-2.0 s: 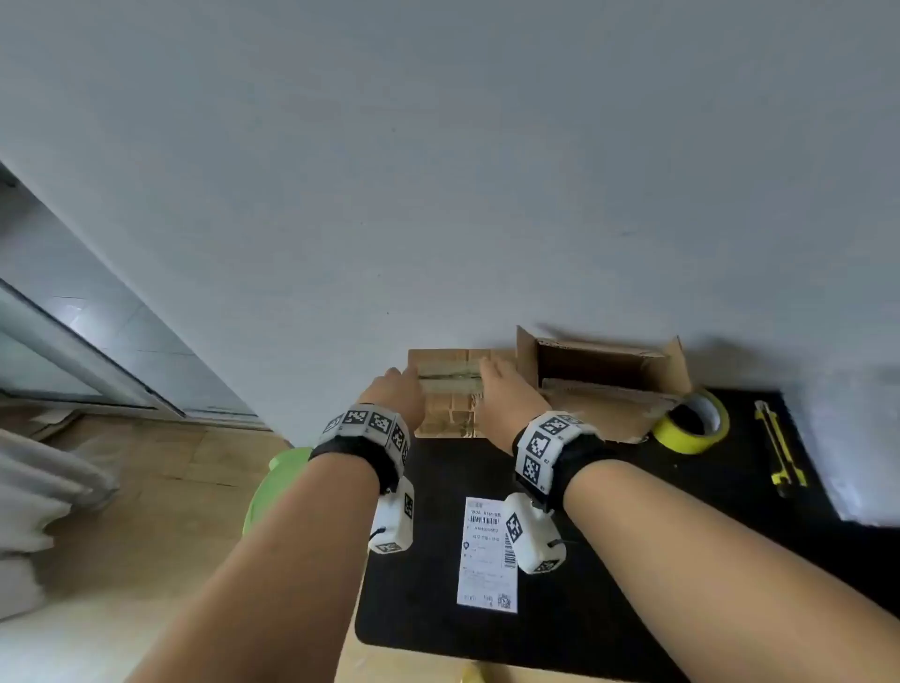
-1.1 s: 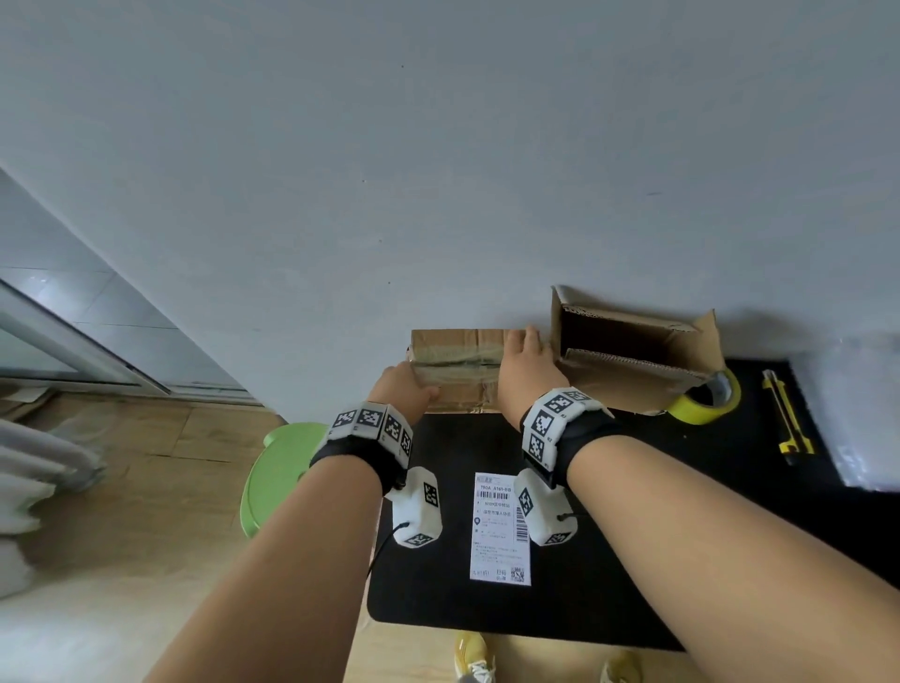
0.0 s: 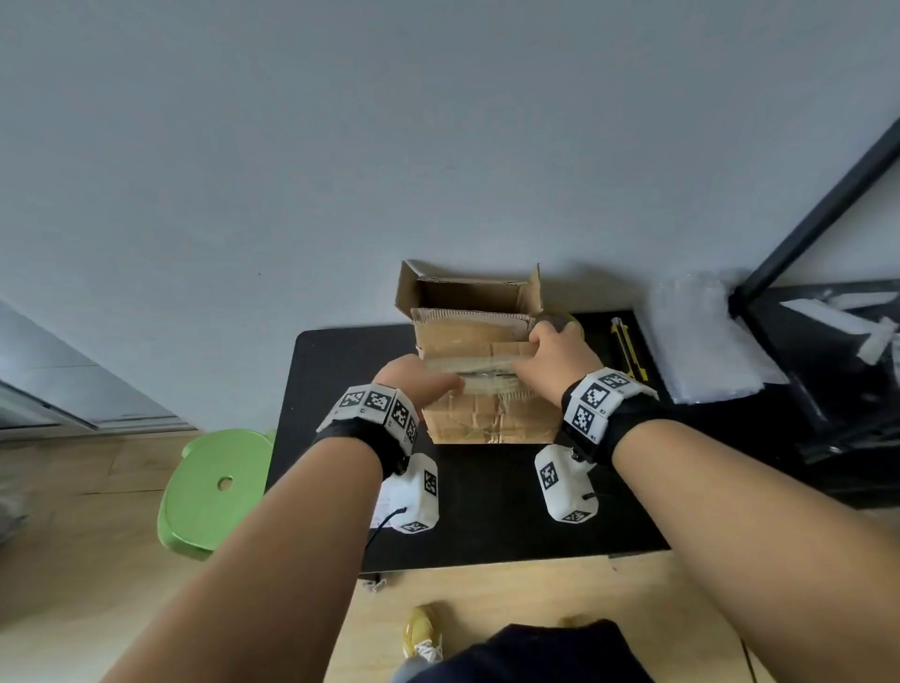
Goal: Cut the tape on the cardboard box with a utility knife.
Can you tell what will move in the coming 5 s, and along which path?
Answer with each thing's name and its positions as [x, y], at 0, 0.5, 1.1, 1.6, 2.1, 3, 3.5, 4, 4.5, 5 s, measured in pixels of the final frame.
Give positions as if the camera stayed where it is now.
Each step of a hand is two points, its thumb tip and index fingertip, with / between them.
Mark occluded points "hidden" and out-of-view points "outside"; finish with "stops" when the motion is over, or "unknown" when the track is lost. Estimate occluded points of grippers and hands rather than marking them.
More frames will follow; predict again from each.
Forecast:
taped cardboard box: [485, 389] [582, 399] [587, 377] [594, 375] [647, 410] [647, 410] [647, 410] [647, 410] [587, 414] [580, 411]
yellow and black utility knife: [627, 351] [627, 351] [628, 342] [613, 352] [651, 345] [645, 345] [634, 363] [627, 362] [604, 366] [573, 367]
left hand: [462, 383]/[440, 391] [531, 388]/[500, 348] [607, 368]/[578, 340] [607, 366]/[579, 338] [609, 371]/[584, 341] [624, 336]/[636, 360] [594, 342]/[612, 363] [595, 357]/[603, 368] [534, 415]/[507, 409] [511, 427]/[516, 391]
right hand: [519, 359]/[534, 341] [607, 375]/[604, 347] [623, 370]/[622, 349] [627, 379]/[610, 347] [677, 354]/[662, 370] [665, 394]/[656, 340] [663, 376]/[657, 381] [650, 356]/[663, 377] [621, 375]/[609, 362] [587, 375]/[571, 362]

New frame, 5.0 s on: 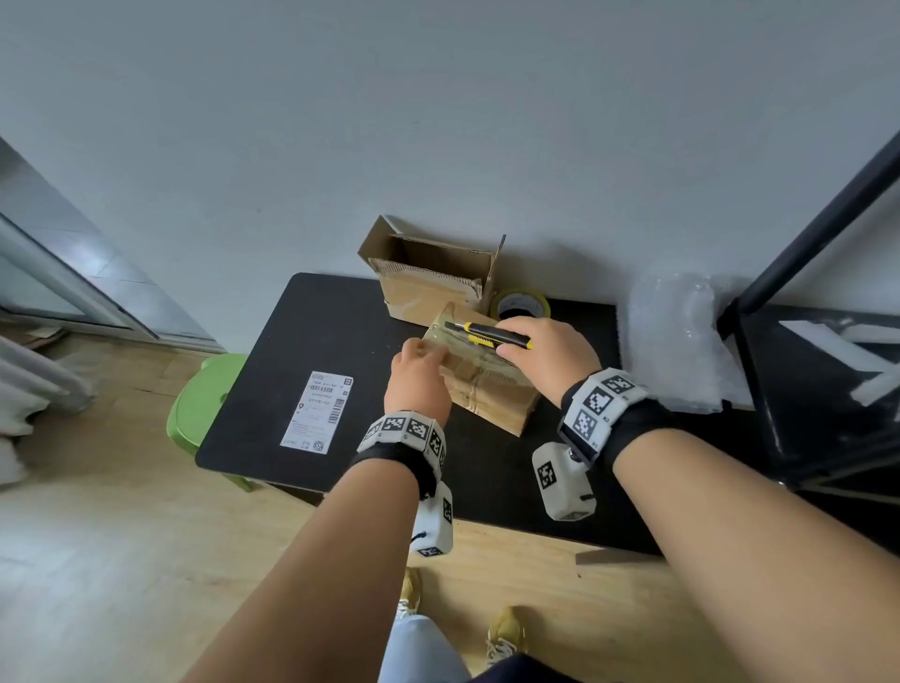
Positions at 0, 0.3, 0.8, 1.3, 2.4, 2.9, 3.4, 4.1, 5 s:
taped cardboard box: [475, 373] [473, 372] [478, 375] [499, 378] [499, 375] [510, 376] [508, 380] [504, 393] [503, 391]
yellow and black utility knife: [492, 335] [481, 332] [495, 342] [556, 362] [603, 411] [617, 401] [610, 401] [597, 416] [595, 415]
left hand: [428, 383]/[446, 352] [430, 385]/[448, 356] [436, 394]/[447, 349] [476, 400]/[492, 375] [504, 393]/[516, 362] [521, 395]/[531, 356] [536, 407]/[523, 363] [522, 420]/[520, 379] [531, 408]/[521, 373]
right hand: [498, 343]/[490, 329] [487, 336]/[479, 328] [512, 346]/[507, 355] [573, 368]/[574, 384] [621, 425]/[613, 431] [634, 417]/[638, 436] [629, 417]/[623, 426] [612, 434]/[612, 446] [613, 430]/[608, 442]

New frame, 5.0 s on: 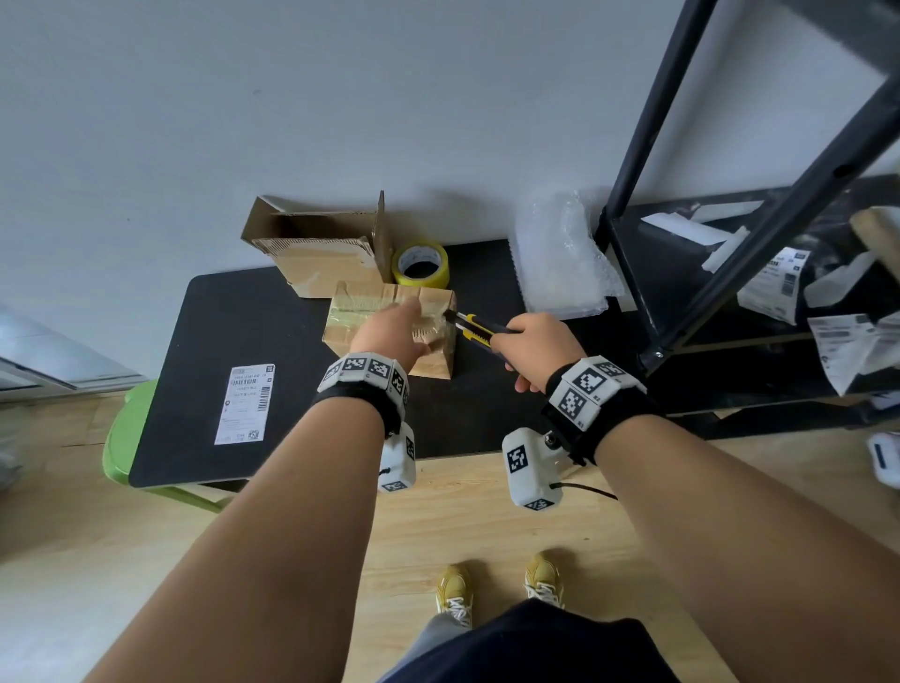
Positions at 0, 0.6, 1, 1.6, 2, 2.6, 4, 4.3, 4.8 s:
taped cardboard box: [391, 328] [392, 325] [392, 325] [394, 330] [394, 330] [413, 334] stops
yellow and black utility knife: [481, 331] [488, 329] [489, 330] [477, 333] [480, 318] [496, 307] [492, 335] [492, 332] [482, 343]
left hand: [434, 343]/[420, 315] [410, 315]/[421, 288] [412, 308]/[424, 280] [406, 317]/[419, 288] [410, 309]/[414, 295] [412, 307]/[387, 322] [439, 356]/[431, 313] [451, 352]/[438, 320] [444, 345]/[435, 317]
right hand: [497, 340]/[498, 352] [504, 343]/[486, 345] [503, 343]/[486, 335] [487, 343]/[483, 311] [490, 330]/[489, 300] [505, 322]/[508, 295] [511, 336]/[509, 356] [512, 333]/[512, 347] [508, 342]/[498, 358]

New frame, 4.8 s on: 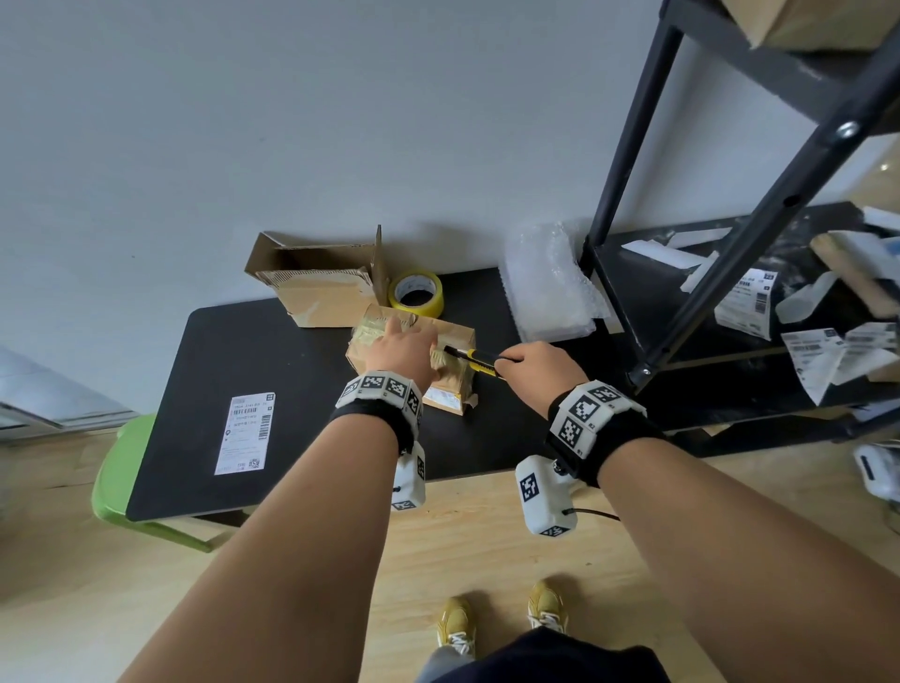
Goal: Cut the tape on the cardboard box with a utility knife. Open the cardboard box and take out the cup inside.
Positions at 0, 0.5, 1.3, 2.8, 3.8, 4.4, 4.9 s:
yellow and black utility knife: [480, 363] [500, 361] [505, 359] [506, 364] [512, 373] hidden hidden
left hand: [443, 367]/[434, 341] [455, 361]/[431, 335] [427, 348]/[442, 308] [424, 358]/[431, 326] [433, 352]/[424, 318] [412, 361]/[399, 326] [400, 378]/[388, 375]
right hand: [504, 361]/[495, 377] [529, 359]/[532, 385] [515, 366]/[515, 362] [519, 380]/[518, 358] [523, 393]/[521, 371] [471, 338]/[460, 312] [450, 348]/[449, 331]

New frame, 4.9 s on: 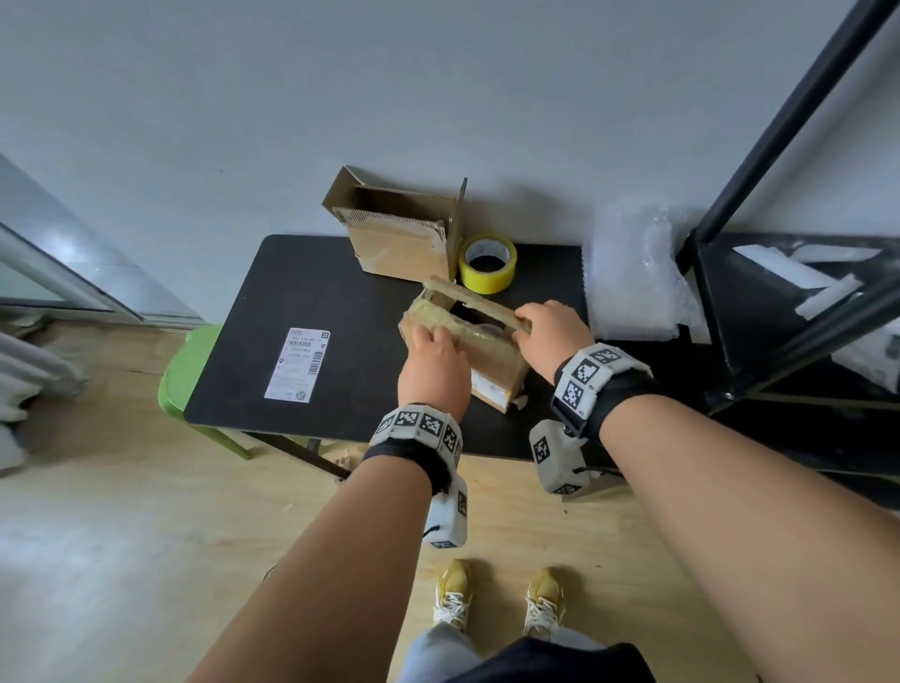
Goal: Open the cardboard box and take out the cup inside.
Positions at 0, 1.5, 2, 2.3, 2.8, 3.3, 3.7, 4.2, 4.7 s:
taped cardboard box: [468, 342] [461, 331] [470, 322] [461, 322] [462, 330] [459, 331] [454, 328] [452, 339] [458, 324]
white cup: hidden [475, 337] [475, 337] [475, 337] [475, 337] [468, 337] [463, 340] [473, 317] [594, 265]
left hand: [458, 346]/[447, 340] [415, 309]/[398, 294] [430, 321]/[405, 305] [406, 338]/[401, 329] [408, 347]/[399, 324] [420, 349]/[400, 328] [420, 353]/[398, 326] [412, 349]/[390, 326] [480, 329]/[466, 319]
right hand: [516, 325]/[518, 307] [501, 352]/[524, 328] [506, 323]/[524, 296] [497, 338]/[521, 308] [548, 329]/[544, 323] [463, 344]/[490, 328] [465, 336]/[490, 323] [453, 338]/[494, 294] [562, 271]/[626, 247]

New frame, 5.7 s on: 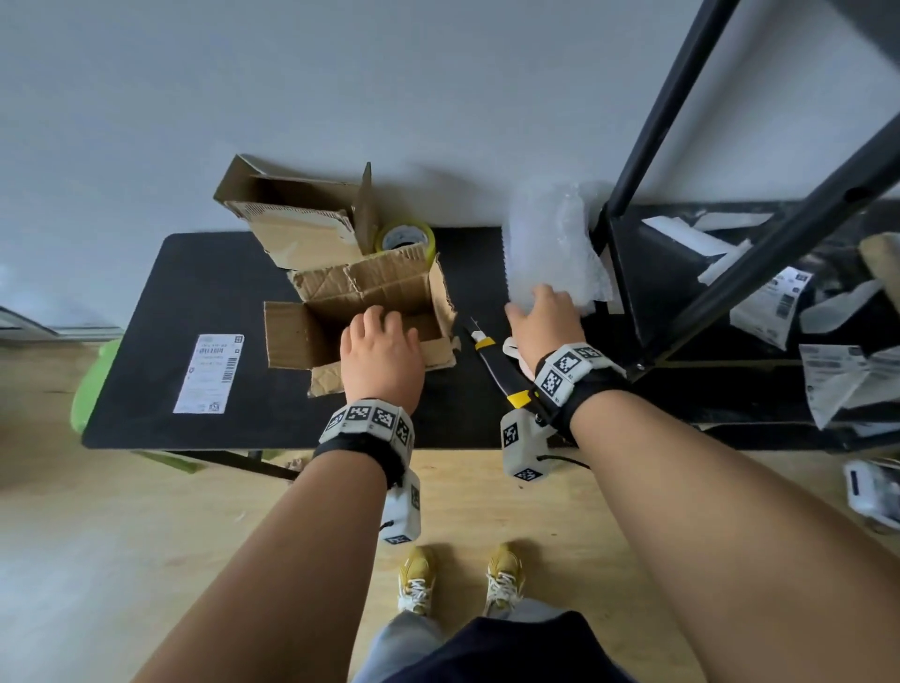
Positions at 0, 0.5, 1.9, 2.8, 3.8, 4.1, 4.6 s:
taped cardboard box: [368, 318] [370, 325] [176, 221] stops
narrow empty cardboard box: [300, 214] [300, 214] [300, 214] [300, 216] [303, 292] [326, 316] [308, 320]
white cup: [526, 352] [557, 351] [557, 351] [557, 351] [557, 351] [557, 351] [521, 349]
left hand: [410, 328]/[396, 317] [304, 368]/[287, 317] [81, 239]/[89, 211] [203, 199]/[226, 172] [239, 302]/[225, 290] [272, 330]/[251, 306] [413, 312]/[412, 284]
right hand: [511, 309]/[537, 302] [446, 320]/[452, 316] [191, 228]/[205, 203] [342, 203]/[366, 195] [375, 256]/[371, 283] [395, 283]/[396, 309] [514, 332]/[526, 312]

